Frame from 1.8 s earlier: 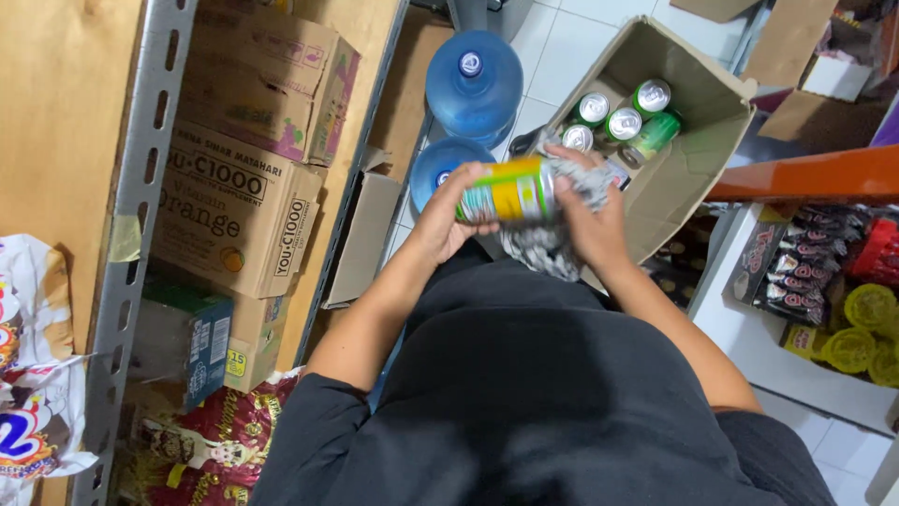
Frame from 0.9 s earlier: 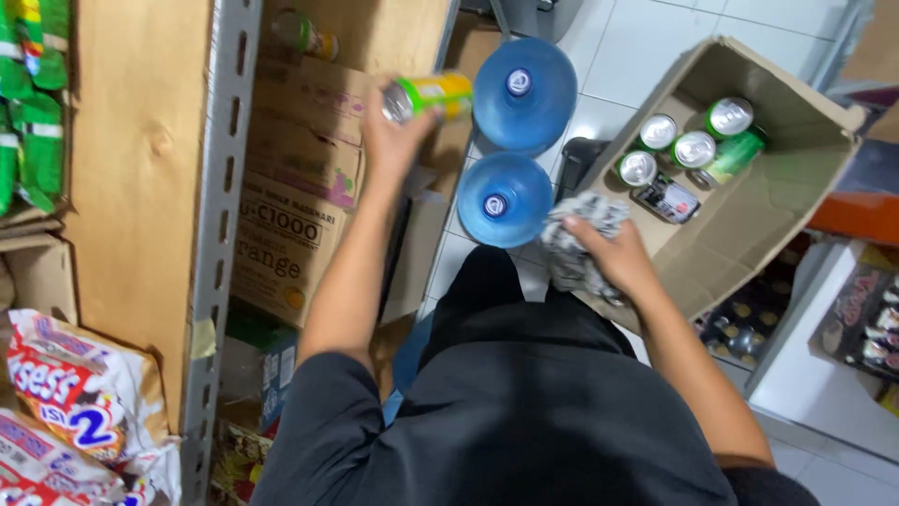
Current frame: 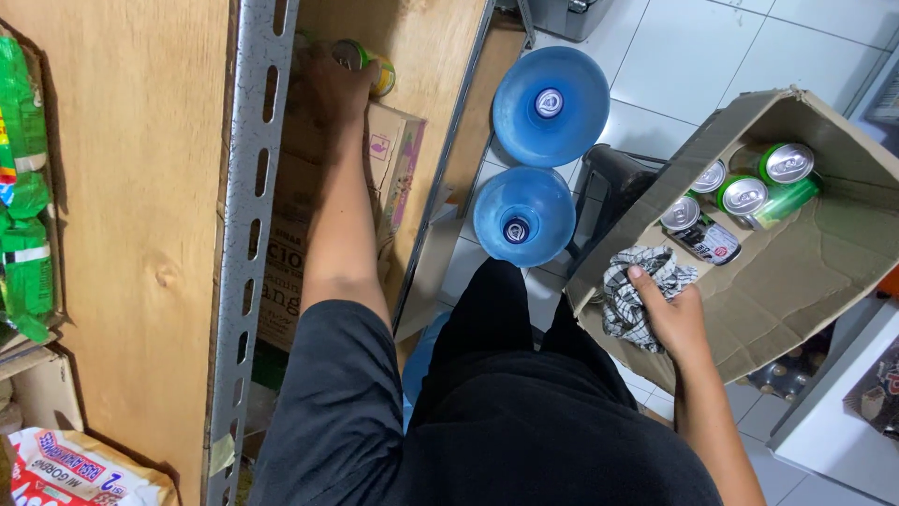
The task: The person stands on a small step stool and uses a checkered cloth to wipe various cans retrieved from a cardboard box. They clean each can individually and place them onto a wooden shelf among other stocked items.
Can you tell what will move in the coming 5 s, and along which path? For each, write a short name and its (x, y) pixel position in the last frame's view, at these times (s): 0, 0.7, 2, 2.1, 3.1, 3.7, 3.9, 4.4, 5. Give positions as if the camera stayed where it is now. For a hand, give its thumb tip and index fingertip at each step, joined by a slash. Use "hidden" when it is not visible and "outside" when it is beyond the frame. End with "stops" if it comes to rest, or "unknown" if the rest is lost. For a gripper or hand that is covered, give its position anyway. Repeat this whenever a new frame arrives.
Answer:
checkered cloth: (639, 292) (779, 284) (811, 329) (847, 343) (779, 312) (763, 356) (776, 330) (727, 286) (741, 307)
yellow and green can: (362, 69) (318, 25) (443, 27) stops
yellow and green can: (678, 215) (678, 215) (745, 294) (759, 296) (715, 326) (711, 298) (721, 286) (707, 265) (720, 256)
left hand: (377, 62)/(336, 46) (328, 28)/outside (702, 329)/(774, 249) (718, 323)/(774, 254) (718, 313)/(725, 304) (717, 349)/(718, 271) (700, 286)/(710, 245) (708, 244)/(737, 206) (679, 234)/(673, 199)
right hand: (635, 272)/(632, 273) (795, 253)/(792, 259) (741, 345)/(796, 278) (783, 357)/(837, 293) (816, 298)/(782, 279) (716, 377)/(764, 290) (710, 356)/(756, 270) (755, 263)/(724, 240) (765, 288)/(760, 248)

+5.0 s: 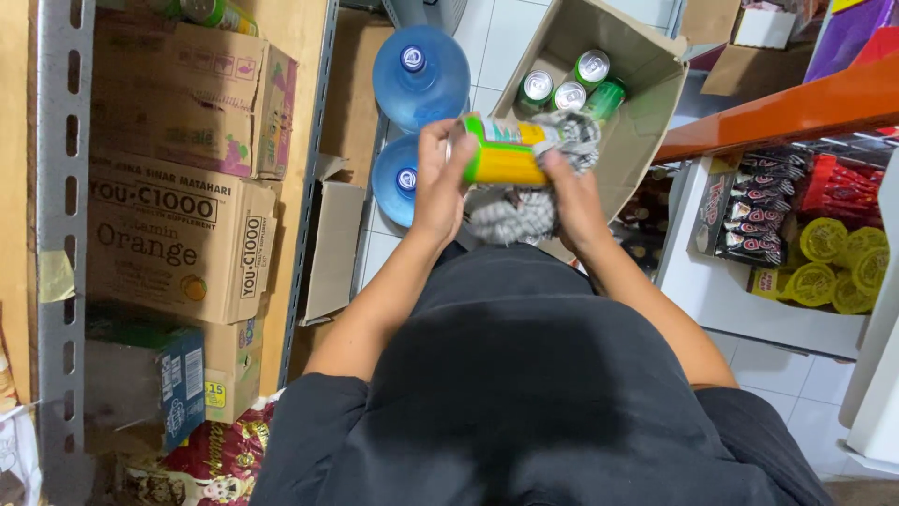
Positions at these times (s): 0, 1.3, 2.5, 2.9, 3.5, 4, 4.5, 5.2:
checkered cloth: (541, 190) (558, 189) (540, 190) (549, 188) (670, 158) (568, 105) (606, 148) (697, 180)
yellow and green can: (508, 152) (507, 150) outside (230, 9) (281, 17) stops
yellow and green can: (567, 98) (567, 98) (567, 98) (567, 98) (567, 98) (577, 111) (587, 123) (574, 153)
left hand: (456, 135)/(461, 117) (497, 163)/(470, 98) (285, 40)/(226, 15) (290, 69)/(239, 39) (255, 63)/(194, 18) (413, 218)/(395, 187) (447, 210)/(430, 170) (567, 201)/(560, 128)
right hand: (540, 163)/(542, 140) (564, 137)/(525, 140) (523, 178)/(521, 166) (532, 177)/(531, 176) (653, 143)/(664, 130) (569, 110)/(590, 65) (590, 145)/(615, 102) (662, 174)/(714, 97)

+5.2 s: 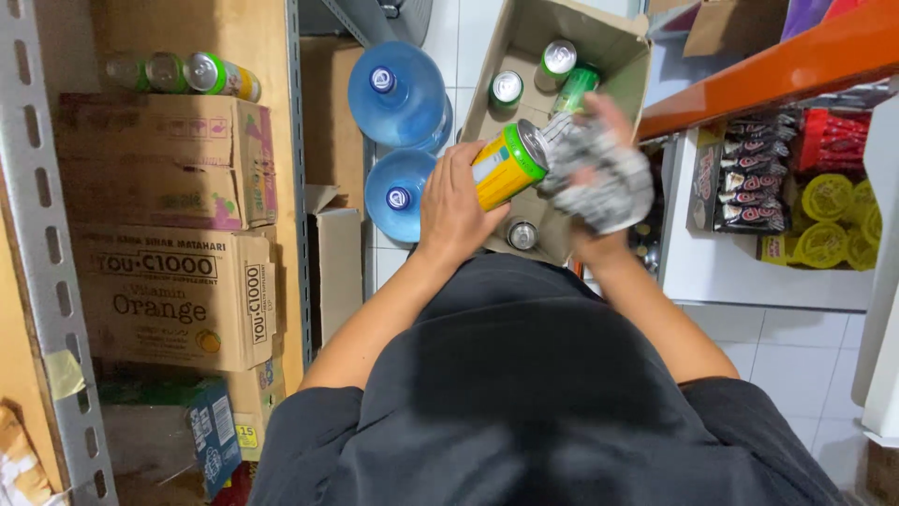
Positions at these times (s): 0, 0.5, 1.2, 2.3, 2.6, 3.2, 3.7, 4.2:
checkered cloth: (597, 176) (586, 210) (567, 172) (509, 168) (507, 194) (451, 210) (424, 197) (426, 215)
yellow and green can: (506, 163) (514, 193) (502, 195) (469, 223) (442, 200) (393, 197) (228, 115) (170, 69)
left hand: (507, 207)/(483, 144) (522, 236)/(497, 170) (503, 216)/(501, 160) (462, 197)/(472, 163) (453, 206)/(439, 151) (403, 216)/(365, 167) (247, 125)/(202, 100) (184, 66)/(145, 49)
right hand: (566, 175)/(597, 102) (549, 209)/(533, 135) (536, 158)/(528, 131) (488, 157)/(469, 126) (496, 167)/(467, 173) (437, 166)/(431, 182) (404, 161)/(402, 164) (415, 175)/(412, 176)

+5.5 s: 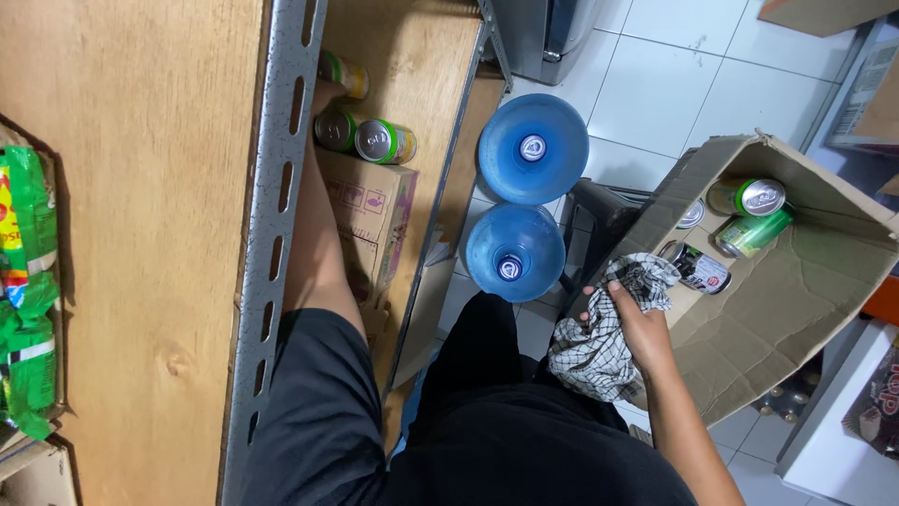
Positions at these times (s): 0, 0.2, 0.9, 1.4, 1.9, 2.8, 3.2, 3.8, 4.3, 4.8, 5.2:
checkered cloth: (611, 327) (612, 326) (641, 326) (844, 259) (750, 150) (782, 338) (722, 309) (752, 398) (706, 403) (701, 420) (668, 366)
yellow and green can: (341, 76) (333, 81) (337, 74) (301, 34) stops
yellow and green can: (749, 197) (749, 197) (749, 197) (749, 197) (702, 220) (629, 257) (640, 288) (624, 331) (568, 328) (550, 337) (525, 269)
left hand: (361, 88)/(322, 48) (349, 80)/(308, 36) (357, 82)/(325, 36) (571, 292)/(579, 268) (572, 322)/(571, 297) (717, 351)/(693, 284) (716, 391)/(706, 310) (703, 414)/(703, 346) (618, 362)/(630, 320) (626, 400)/(624, 331) (637, 406)/(612, 320)
right hand: (613, 283)/(602, 283) (615, 283)/(604, 282) (658, 290)/(649, 284) (857, 238)/(869, 220) (747, 125)/(801, 121) (772, 333)/(793, 290) (726, 324)/(703, 295) (736, 398)/(712, 364) (676, 398)/(671, 356) (670, 415)/(694, 353) (632, 426)/(636, 340)

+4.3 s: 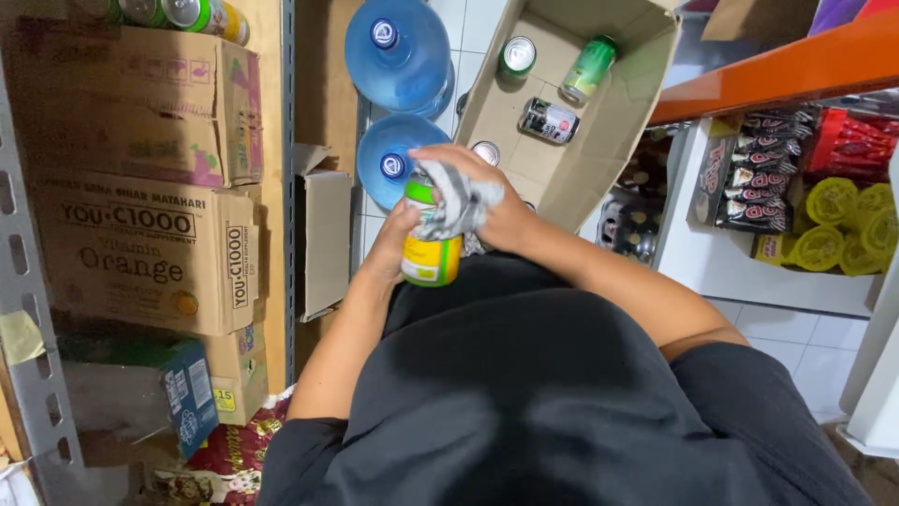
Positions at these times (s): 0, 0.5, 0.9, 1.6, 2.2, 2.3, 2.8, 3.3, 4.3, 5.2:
checkered cloth: (459, 200) (445, 207) (428, 179) (509, 135) (484, 177) (470, 172) (427, 141) (422, 151) (446, 159) (484, 142)
yellow and green can: (433, 233) (413, 240) (364, 174) (451, 141) (458, 174) (438, 160) (194, 15) (170, 25) (179, 29) (131, 16)
left hand: (414, 206)/(436, 178) (404, 224)/(416, 179) (356, 187)/(340, 127) (401, 154)/(395, 103) (419, 214)/(423, 161) (399, 197)/(388, 141) (183, 9)/outside (155, 5)/outside (167, 20)/(132, 1) (128, 9)/outside
right hand: (433, 202)/(414, 160) (416, 208)/(414, 139) (404, 240)/(398, 164) (472, 114)/(440, 114) (459, 109)/(436, 164) (442, 101)/(416, 163) (414, 110)/(398, 154) (415, 122)/(396, 156) (444, 125)/(423, 155) (498, 96)/(476, 128)

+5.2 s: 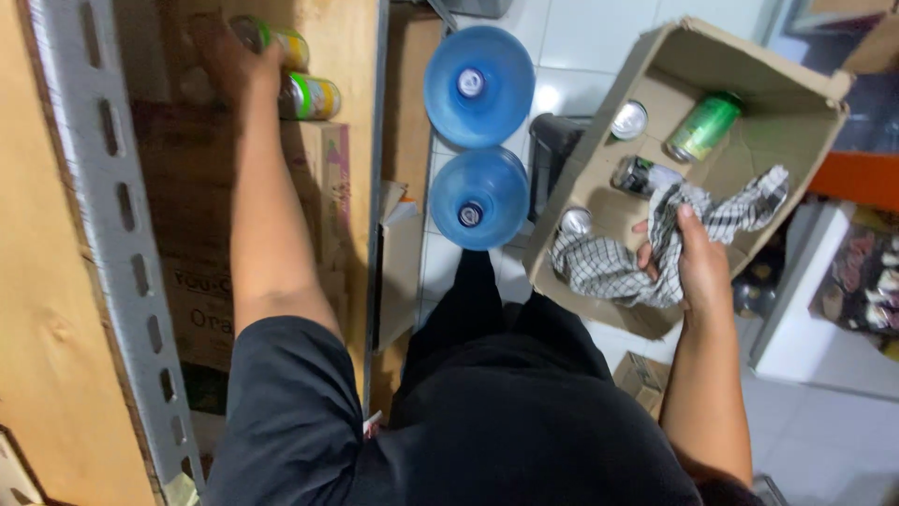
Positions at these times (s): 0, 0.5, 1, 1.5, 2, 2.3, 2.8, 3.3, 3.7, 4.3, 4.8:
checkered cloth: (660, 246) (720, 198) (639, 210) (699, 317) (634, 388) (590, 373) (685, 221) (683, 368) (631, 397) (658, 305) (617, 285)
black and white grass jelly can: (576, 222) (576, 222) (605, 264) (646, 326) (604, 367) (577, 393) (576, 326) (599, 366) (572, 338) (596, 309) (581, 312)
left hand: (279, 49)/(229, 19) (490, 234)/(483, 211) (521, 312)/(513, 282) (662, 347)/(677, 279) (606, 365)/(609, 317) (573, 384)/(599, 325) (613, 366)/(576, 290) (600, 378)/(599, 294) (595, 332)/(567, 263) (612, 337)/(585, 277) (561, 312)/(581, 250)
right hand: (691, 205)/(649, 226) (694, 205)/(709, 200) (581, 220)/(604, 184) (662, 338)/(682, 294) (624, 379)/(615, 353) (586, 389)/(571, 348) (652, 260)/(645, 242) (631, 342)/(616, 331) (616, 390)/(605, 341) (605, 345)/(596, 288) (599, 302)/(587, 261)

